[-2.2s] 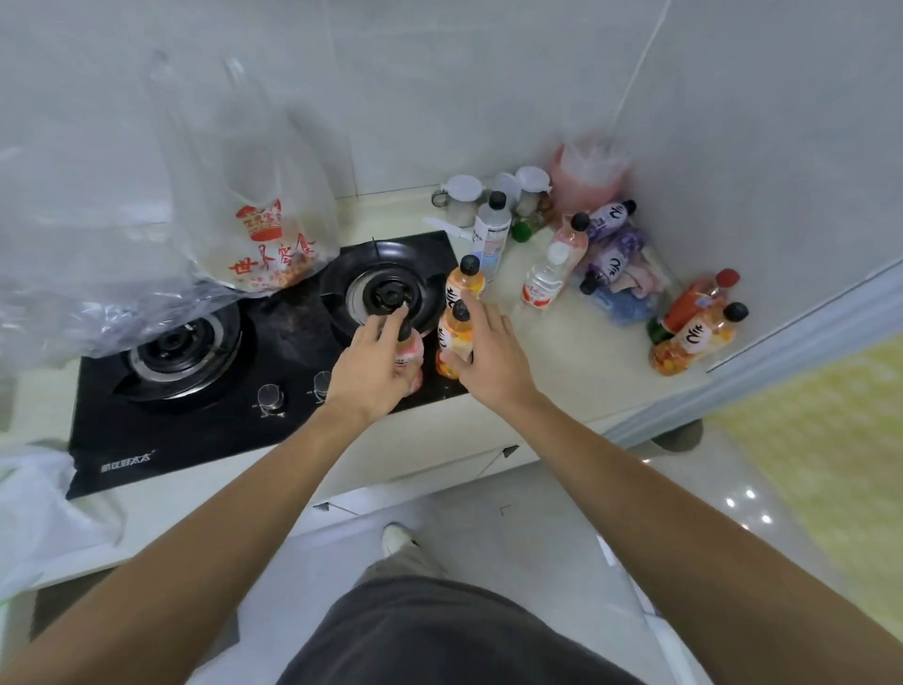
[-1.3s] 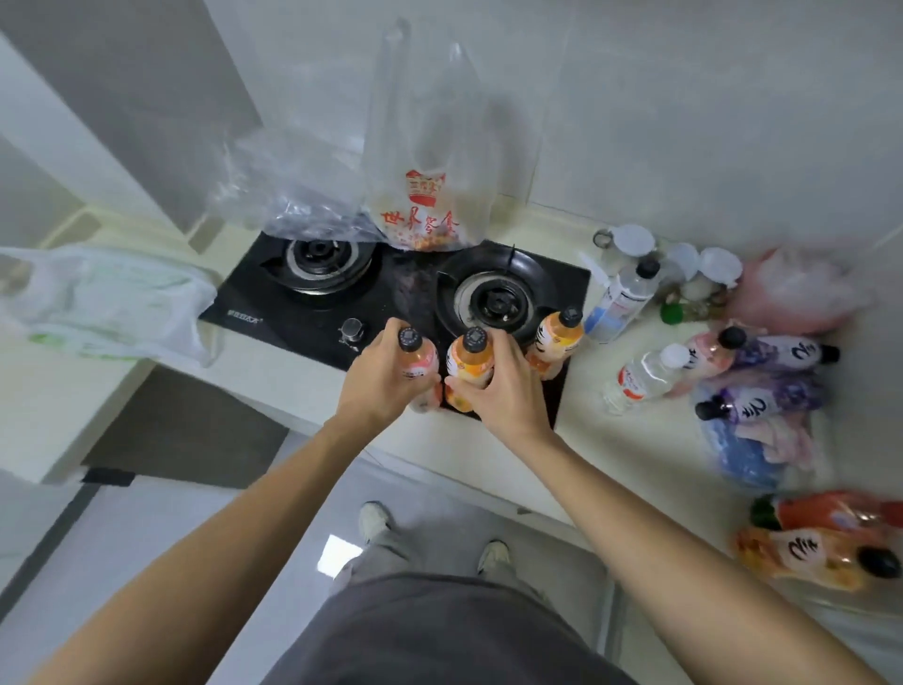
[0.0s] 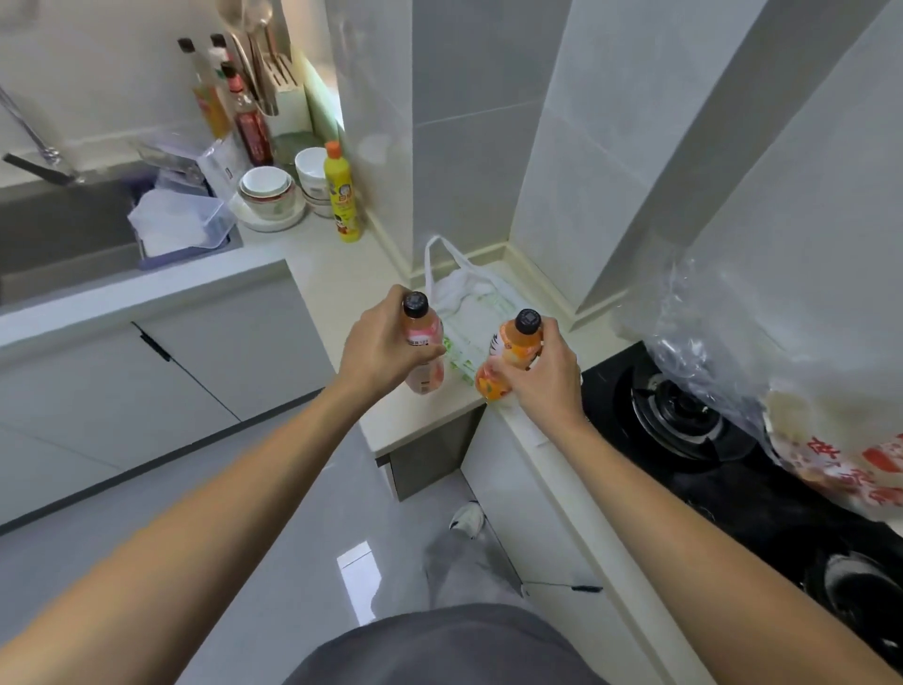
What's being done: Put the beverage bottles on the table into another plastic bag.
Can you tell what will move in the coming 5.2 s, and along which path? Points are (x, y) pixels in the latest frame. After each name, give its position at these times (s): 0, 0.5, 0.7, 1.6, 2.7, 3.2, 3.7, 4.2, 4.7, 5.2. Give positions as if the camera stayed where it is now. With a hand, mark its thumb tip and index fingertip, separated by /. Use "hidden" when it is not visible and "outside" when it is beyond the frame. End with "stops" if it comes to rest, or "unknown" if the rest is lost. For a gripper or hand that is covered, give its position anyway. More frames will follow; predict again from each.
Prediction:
pink drink bottle with black cap: (422, 342) (461, 284) (472, 280) (491, 273) (485, 268) stops
orange drink bottle with black cap: (509, 354) (505, 305) (506, 302) (518, 281) stops
left hand: (444, 349)/(415, 312) (479, 274)/(464, 245) (487, 269)/(474, 245) (494, 262)/(490, 236) (602, 383)/(631, 351) outside outside outside outside outside
right hand: (487, 360)/(521, 331) (490, 300)/(517, 274) (490, 291)/(516, 269) (500, 268)/(525, 247) (624, 429)/(678, 424) outside outside outside outside outside

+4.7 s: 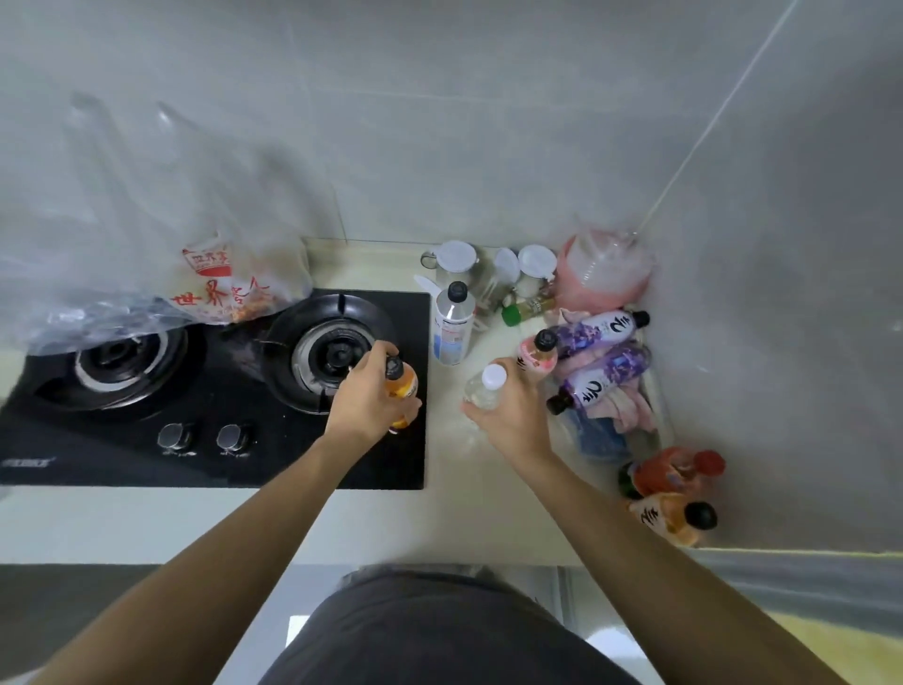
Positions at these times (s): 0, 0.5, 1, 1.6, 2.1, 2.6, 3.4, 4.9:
orange drink bottle with black cap: (401, 391) (363, 429) (74, 604) outside outside outside outside outside
clear water bottle with white cap and red label: (484, 391) (424, 420) (156, 535) outside outside outside outside outside
left hand: (419, 404)/(397, 358) (384, 434)/(343, 410) (42, 631)/outside outside outside outside outside outside
right hand: (462, 407)/(490, 378) (409, 433)/(425, 402) (89, 582)/(109, 527) outside outside outside outside outside

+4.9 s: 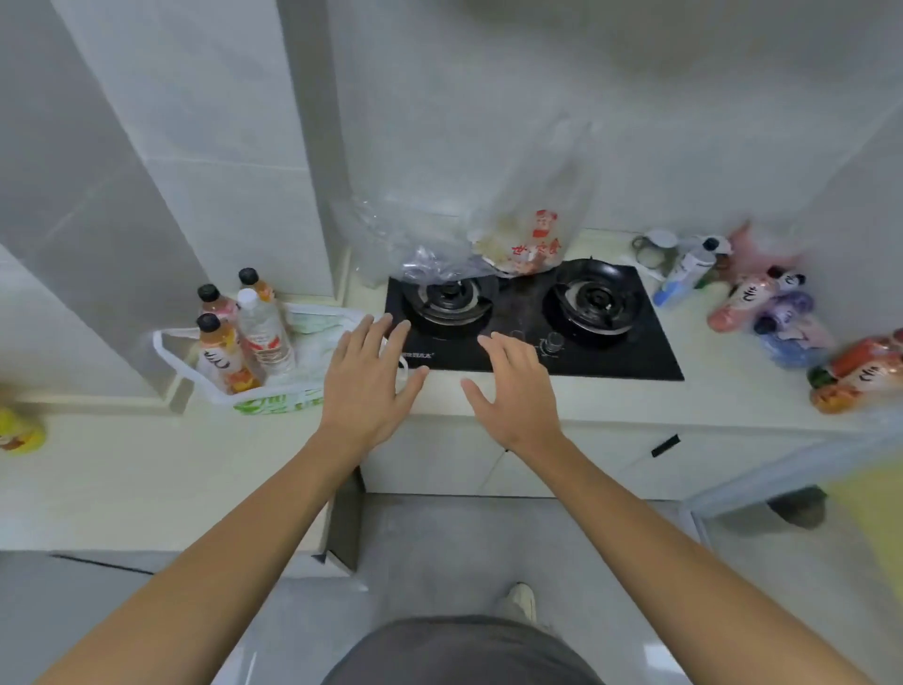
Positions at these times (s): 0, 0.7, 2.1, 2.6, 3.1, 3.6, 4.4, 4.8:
red drink bottle with red cap: (856, 357) (856, 357) (856, 357) (866, 358) (848, 352) (768, 391) (406, 532) (336, 411)
orange drink bottle with black cap: (861, 386) (861, 386) (872, 379) (873, 382) (896, 378) (817, 394) (484, 475) (400, 382)
left hand: (422, 363)/(400, 326) (836, 443)/(790, 392) (884, 343)/(896, 321) (880, 354)/(883, 341) (879, 363)/(873, 338) (818, 405)/(801, 373) (465, 539)/(401, 508) (376, 412)/(331, 392)
right hand: (466, 378)/(485, 340) (851, 465)/(872, 430) (882, 370)/outside (876, 372)/(898, 361) outside (847, 408)/(844, 375) (502, 509)/(497, 459) (401, 400)/(401, 364)

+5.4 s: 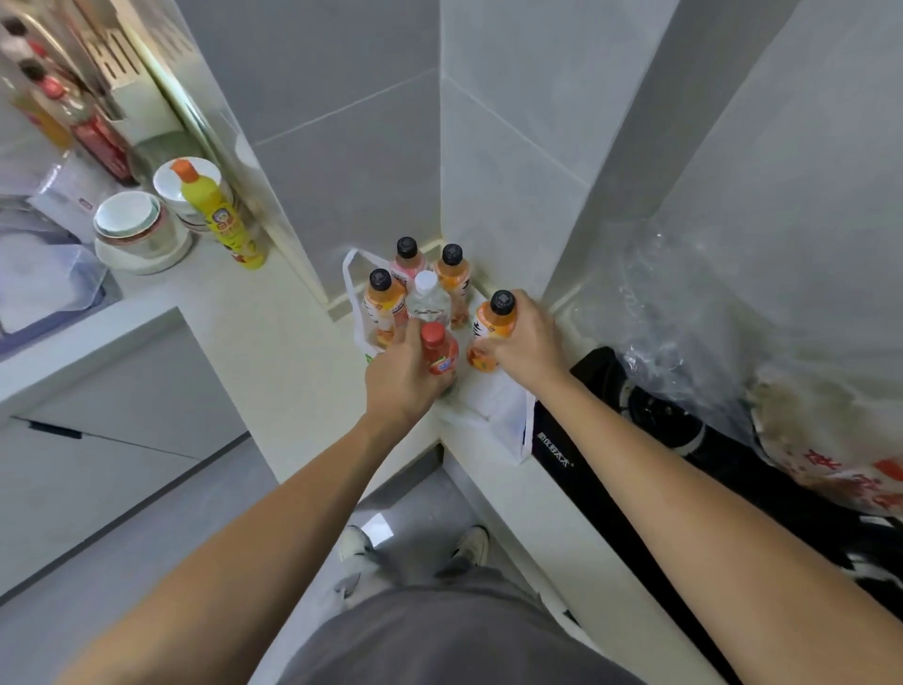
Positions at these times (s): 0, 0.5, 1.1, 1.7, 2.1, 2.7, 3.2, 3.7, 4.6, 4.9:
red drink bottle with red cap: (437, 350) (459, 348) (455, 345) stops
orange drink bottle with black cap: (491, 331) (481, 308) stops
left hand: (455, 366)/(426, 328) (476, 351)/(443, 331) (479, 345)/(436, 328) (482, 346)/(435, 331) (447, 375)/(429, 322) (607, 603)/(624, 519) outside outside outside outside
right hand: (477, 346)/(497, 313) (466, 325)/(484, 292) (480, 324)/(477, 287) (484, 323)/(488, 284) (501, 358)/(514, 321) outside/(798, 680) outside outside outside outside

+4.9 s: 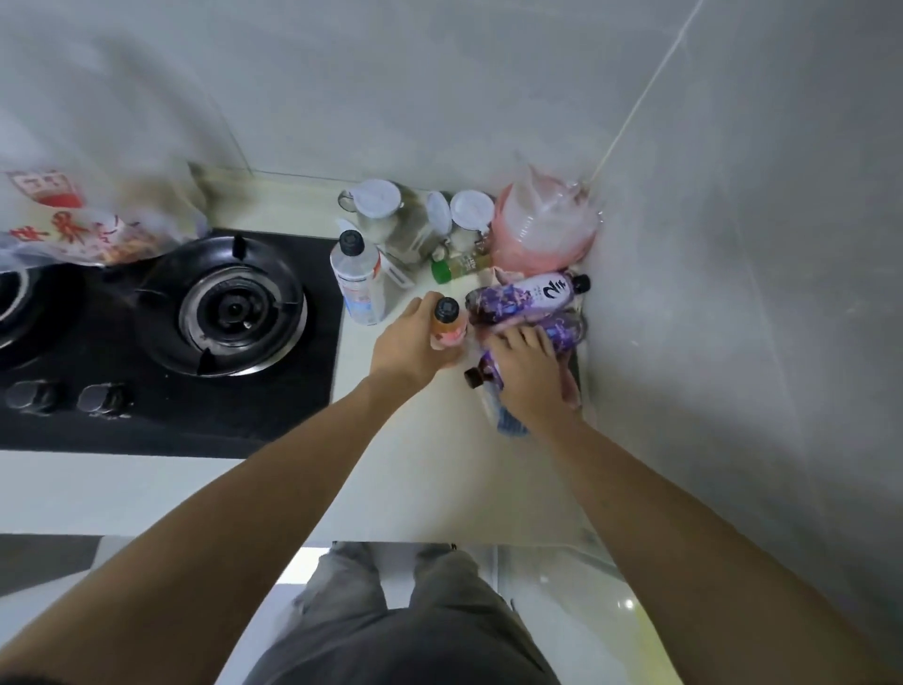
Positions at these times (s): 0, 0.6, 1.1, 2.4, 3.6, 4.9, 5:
pink drink bottle with black cap: (449, 326) (236, 403) outside outside outside outside outside
purple drink bottle with black cap: (525, 350) (372, 364) outside outside outside stops
left hand: (466, 352)/(445, 316) (253, 420)/(216, 395) outside outside outside outside outside
right hand: (495, 387)/(493, 348) (339, 389)/(366, 344) outside outside outside outside outside

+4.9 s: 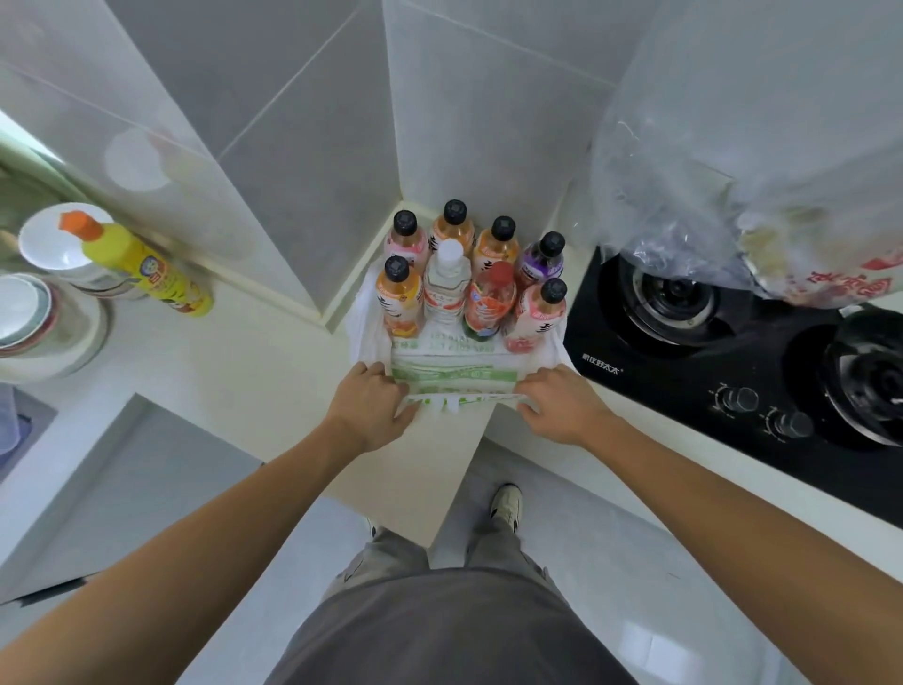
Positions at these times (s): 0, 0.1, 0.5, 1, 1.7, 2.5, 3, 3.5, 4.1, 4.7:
clear bottle with black cap and blue label: outside outside outside outside outside outside outside outside outside (877, 476)
white plastic bag with green print: (459, 360) (458, 360) (456, 352) (447, 336) stops
left hand: (414, 402)/(397, 399) (418, 408)/(403, 403) (455, 401)/(438, 385) (639, 465)/(620, 419) outside outside outside outside outside outside
right hand: (523, 405)/(517, 398) (525, 410)/(519, 400) (525, 403)/(520, 378) (691, 484)/(697, 446) outside outside outside outside outside outside

